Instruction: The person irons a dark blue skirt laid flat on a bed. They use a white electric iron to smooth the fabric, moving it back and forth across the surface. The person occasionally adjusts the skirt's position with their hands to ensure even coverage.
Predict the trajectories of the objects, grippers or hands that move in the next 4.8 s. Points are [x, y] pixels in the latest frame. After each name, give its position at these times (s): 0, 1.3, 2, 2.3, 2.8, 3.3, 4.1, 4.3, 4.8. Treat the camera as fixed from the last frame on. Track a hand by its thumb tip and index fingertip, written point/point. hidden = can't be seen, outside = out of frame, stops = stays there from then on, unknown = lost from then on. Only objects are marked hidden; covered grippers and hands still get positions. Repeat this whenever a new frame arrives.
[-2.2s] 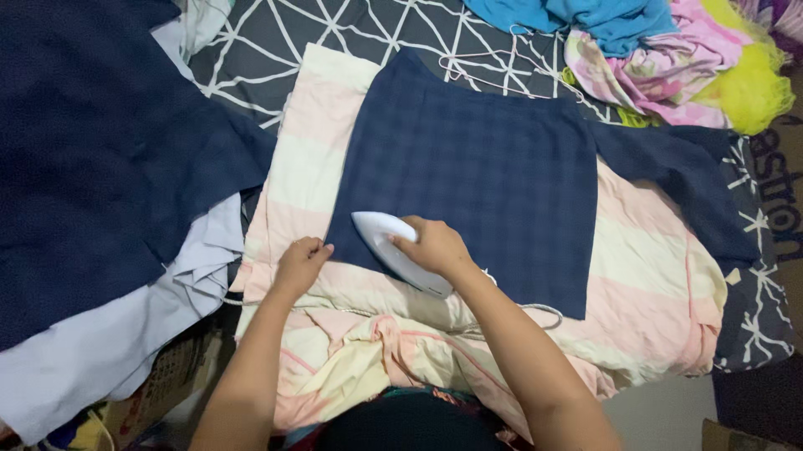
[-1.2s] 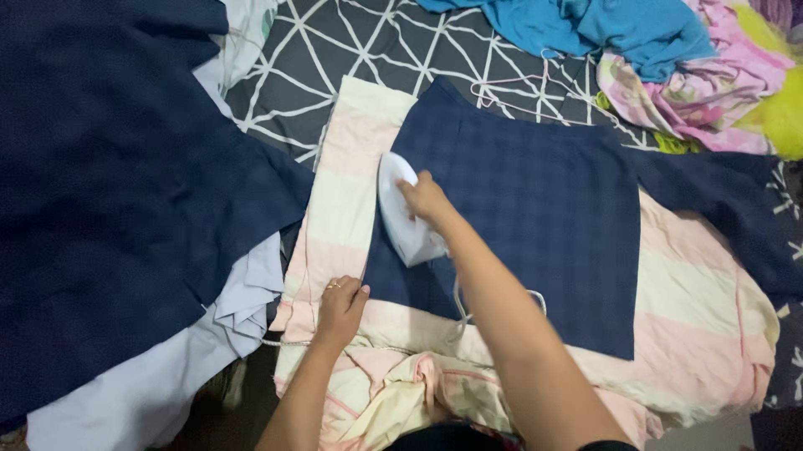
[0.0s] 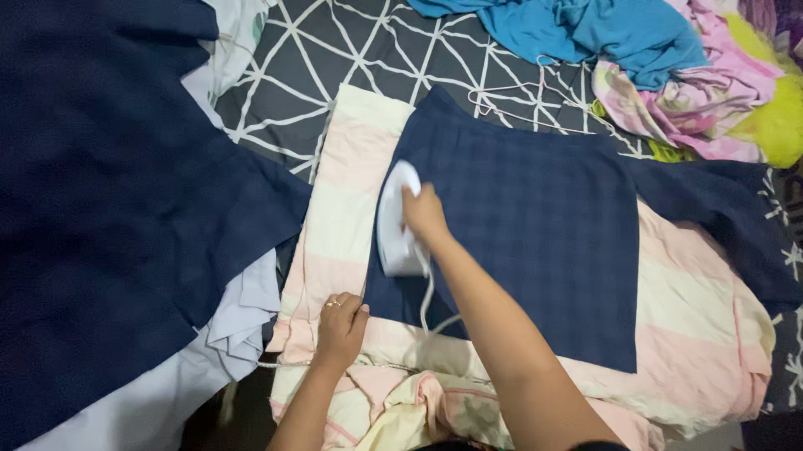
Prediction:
white electric iron: [401, 222] [520, 318] [574, 356] [535, 329] [560, 351] [624, 367] [636, 364] [633, 351] [606, 341]
dark blue plaid skirt: [512, 233] [507, 233] [523, 251] stops
left hand: [367, 308]/[363, 310] [365, 313]/[363, 311] [421, 311]/[421, 277] [466, 319]/[461, 279] [469, 303]/[461, 267] stops
right hand: [405, 184]/[420, 193] [509, 309]/[511, 301] [566, 346]/[566, 338] [534, 320]/[542, 301] [554, 345]/[562, 335] [617, 338]/[622, 343] [633, 329]/[635, 342] [625, 335]/[625, 336] [598, 345]/[593, 334]

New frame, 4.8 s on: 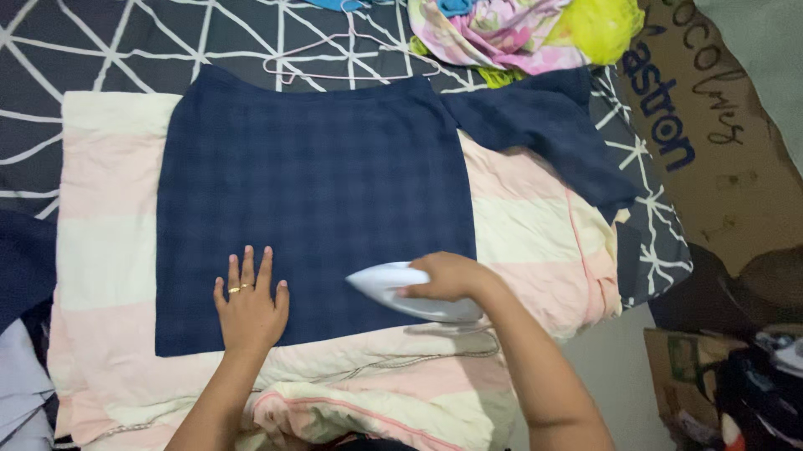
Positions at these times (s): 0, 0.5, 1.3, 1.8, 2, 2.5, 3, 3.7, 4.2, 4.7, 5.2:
white electric iron: [414, 291] [352, 302] [400, 265] [442, 294] [435, 241] [442, 298] [359, 312] [271, 290] [213, 305] [275, 293] [511, 274]
dark blue plaid skirt: [316, 207] [316, 207] [316, 207] [316, 207] [316, 207] [316, 207] [316, 220] [306, 224] [294, 219] [291, 221] [308, 227]
left hand: [283, 286]/[267, 251] [284, 276]/[270, 245] [278, 274]/[262, 248] [282, 275]/[260, 248] [283, 276]/[260, 248] [250, 286]/[237, 262] [177, 311]/[160, 314] [159, 336]/[160, 346] [162, 345]/[156, 352] [158, 341]/[153, 346] [152, 341]/[152, 343]
right hand: [401, 299]/[408, 285] [337, 309]/[353, 291] [387, 243]/[404, 244] [437, 267]/[457, 275] [433, 215]/[455, 223] [437, 303]/[440, 293] [348, 323]/[357, 304] [252, 293]/[278, 279] [186, 292]/[226, 278] [266, 272]/[282, 279] [475, 283]/[495, 271]

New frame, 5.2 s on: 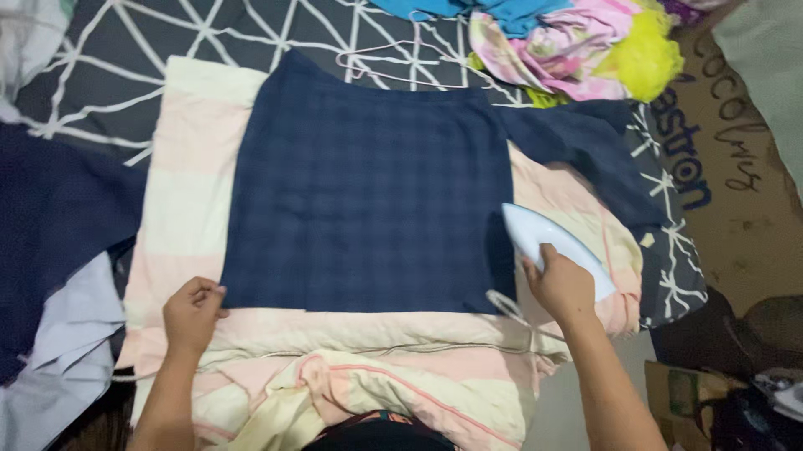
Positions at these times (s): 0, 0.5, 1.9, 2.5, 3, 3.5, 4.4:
white electric iron: [556, 254] [572, 263] stops
dark blue plaid skirt: [373, 198] [367, 194] [359, 210] [361, 271] [375, 270] [394, 290] [382, 291]
left hand: [223, 289]/[222, 291] [216, 282]/[220, 288] [197, 314]/[183, 307] [203, 316]/[169, 298] [272, 182]/[226, 160] [382, 282]/[380, 270] [374, 225]/[399, 154]
right hand: [523, 259]/[541, 251] [524, 270]/[540, 260] [465, 335]/[455, 305] [463, 411]/[449, 370] [443, 406]/[431, 362] [400, 287]/[428, 239] [391, 212]/[382, 188]

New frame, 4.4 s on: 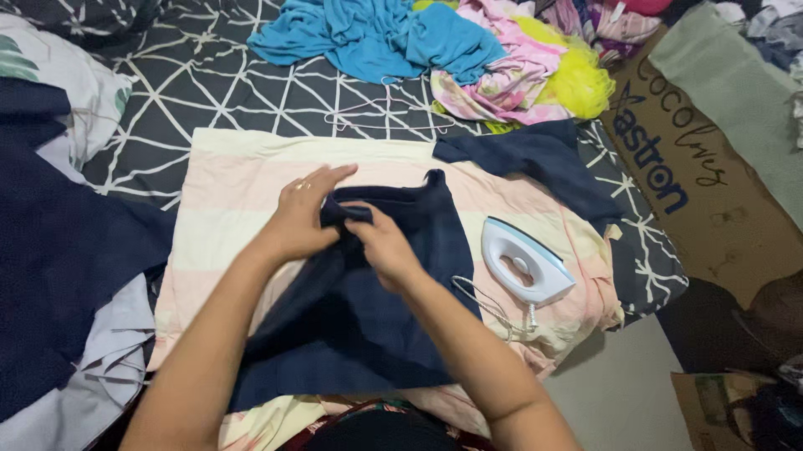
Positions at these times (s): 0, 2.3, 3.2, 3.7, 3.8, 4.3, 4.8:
dark blue plaid skirt: [364, 307] [403, 294] [342, 301] [350, 260] [353, 253] [342, 236] [342, 254]
right hand: [352, 224]/[345, 207] [751, 178]/[756, 177] [448, 200]/[456, 206] [436, 153]/[446, 154] [434, 148]/[446, 151] [385, 272]/[392, 239] [395, 325]/[397, 293]

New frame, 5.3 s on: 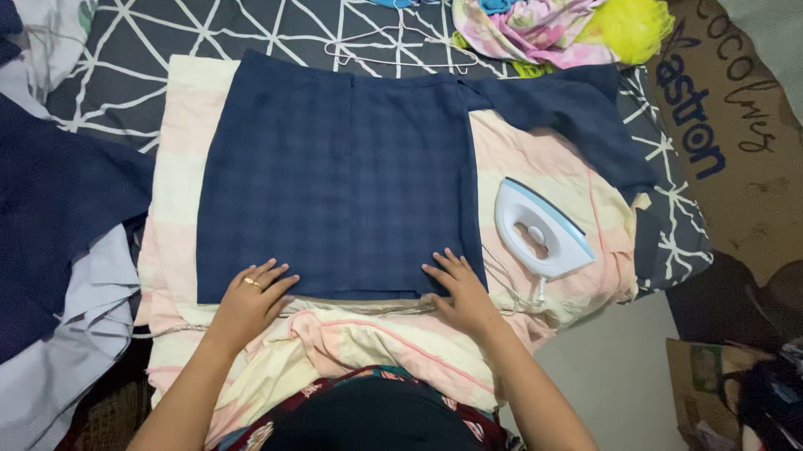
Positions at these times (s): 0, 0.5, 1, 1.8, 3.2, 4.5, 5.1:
white electric iron: [541, 231] [541, 231] [541, 231] [541, 231] [541, 231] [451, 253] [423, 265]
left hand: [293, 300]/[297, 275] [279, 302]/[287, 278] [278, 297]/[285, 281] [276, 299]/[278, 293] [462, 260]/[462, 228] [355, 277]/[330, 234] [353, 285]/[324, 243]
right hand: [430, 300]/[425, 268] [434, 299]/[429, 274] [434, 305]/[428, 276] [437, 297]/[429, 287] [534, 282]/[530, 281] [459, 233]/[470, 237] [419, 239]/[441, 244]

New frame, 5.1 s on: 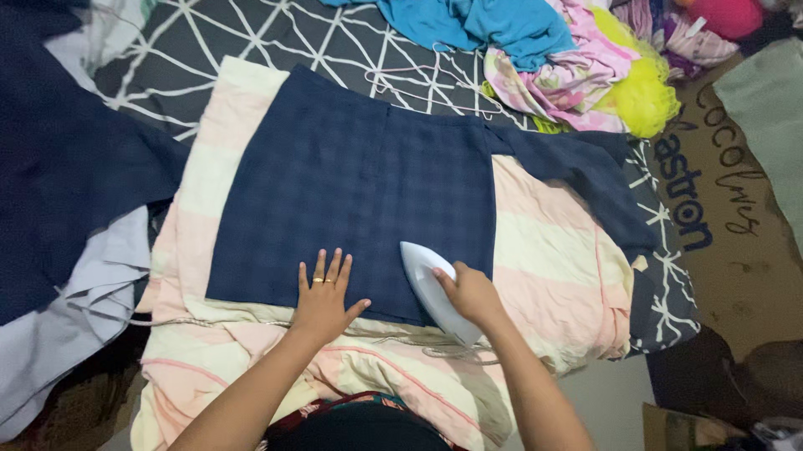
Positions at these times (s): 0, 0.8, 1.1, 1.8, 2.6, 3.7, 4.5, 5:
white electric iron: [438, 292] [412, 268] [392, 234] [354, 271] [364, 240] [341, 272] [262, 266] [300, 279]
left hand: [368, 303]/[345, 257] [368, 298]/[342, 253] [352, 287]/[324, 251] [226, 277]/[203, 273] [227, 279]/[207, 281] [207, 277]/[204, 288] [211, 288]/[205, 292] [207, 289]/[205, 293]
right hand: [438, 266]/[456, 274] [404, 250]/[423, 254] [385, 214]/[405, 218] [339, 259]/[361, 246] [357, 219]/[382, 222] [327, 268]/[347, 255] [242, 254]/[274, 245] [286, 271]/[312, 257]

